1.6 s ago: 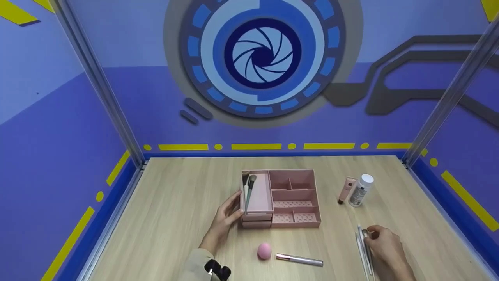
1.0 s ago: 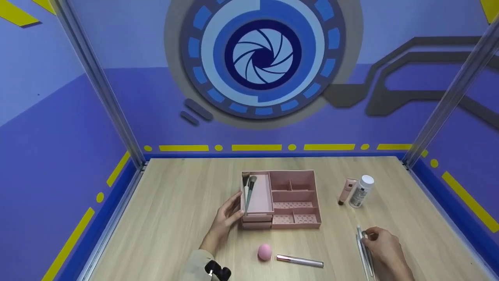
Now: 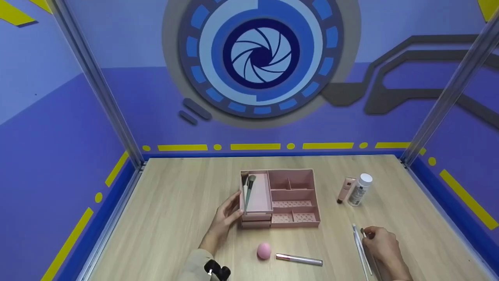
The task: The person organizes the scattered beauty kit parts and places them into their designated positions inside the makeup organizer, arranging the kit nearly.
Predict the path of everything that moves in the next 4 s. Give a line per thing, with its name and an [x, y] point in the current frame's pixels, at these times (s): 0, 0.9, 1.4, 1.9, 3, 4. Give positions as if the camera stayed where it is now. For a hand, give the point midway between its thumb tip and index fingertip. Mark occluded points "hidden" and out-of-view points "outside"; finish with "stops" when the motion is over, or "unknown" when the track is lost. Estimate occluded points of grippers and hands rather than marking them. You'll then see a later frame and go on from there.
pink-handled makeup brush: [371, 254] [369, 248] [362, 241] [353, 233] [325, 214] [305, 200]
right hand: [367, 238] [364, 231] [356, 223] [347, 216] [319, 194] [301, 179]

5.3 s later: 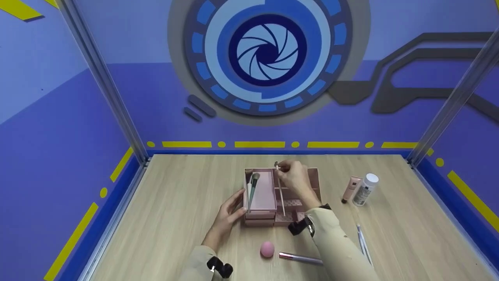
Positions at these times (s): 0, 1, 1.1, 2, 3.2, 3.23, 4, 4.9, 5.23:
pink-handled makeup brush: [281, 190] [270, 195] stops
right hand: [279, 172] [278, 177] [278, 176] [287, 177] [310, 185] [311, 185] [332, 195] [364, 217] [366, 225]

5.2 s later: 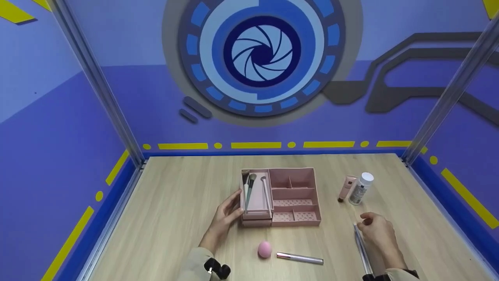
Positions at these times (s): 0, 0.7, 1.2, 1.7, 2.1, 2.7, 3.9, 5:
white-handled makeup brush: [359, 245] [359, 245] [362, 245] [361, 245] [361, 241] [349, 226] [322, 206] [296, 194]
right hand: [362, 223] [362, 230] [361, 233] [361, 233] [359, 227] [345, 212] [319, 191] [294, 178]

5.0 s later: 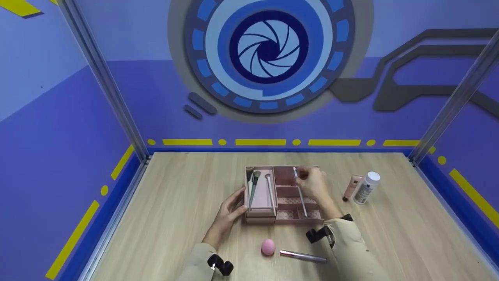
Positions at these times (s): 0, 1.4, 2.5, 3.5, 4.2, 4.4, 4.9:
white-handled makeup brush: [300, 192] [258, 190] stops
right hand: [298, 177] [274, 168] [290, 171] [311, 179] [328, 187] [331, 189] [339, 196]

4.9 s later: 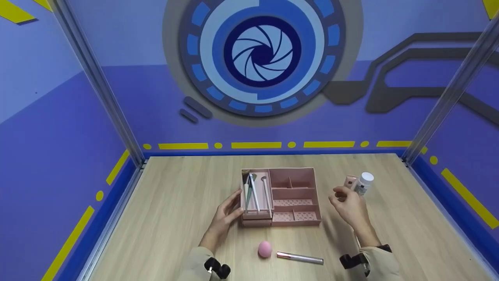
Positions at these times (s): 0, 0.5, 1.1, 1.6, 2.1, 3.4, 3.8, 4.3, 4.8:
thin pale gray makeup brush: [361, 250] [361, 250] [361, 250] [361, 250] [361, 250] [362, 256] [361, 254] [353, 245] [345, 233]
right hand: [334, 197] [341, 204] [347, 214] [349, 218] [348, 224] [361, 240] [359, 237] [351, 223] [342, 213]

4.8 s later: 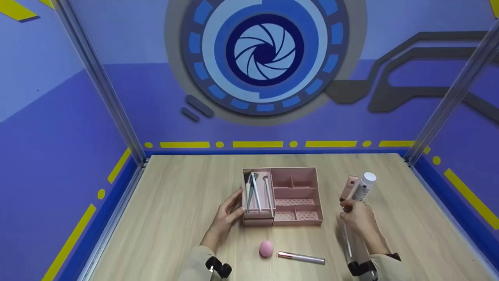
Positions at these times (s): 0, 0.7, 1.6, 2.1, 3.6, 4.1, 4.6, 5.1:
thin pale gray makeup brush: [347, 233] [334, 218] [322, 208] [317, 202] [289, 188] [280, 186] [269, 185] [255, 190]
right hand: [344, 213] [333, 199] [323, 188] [316, 183] [291, 169] [282, 168] [270, 164] [272, 164]

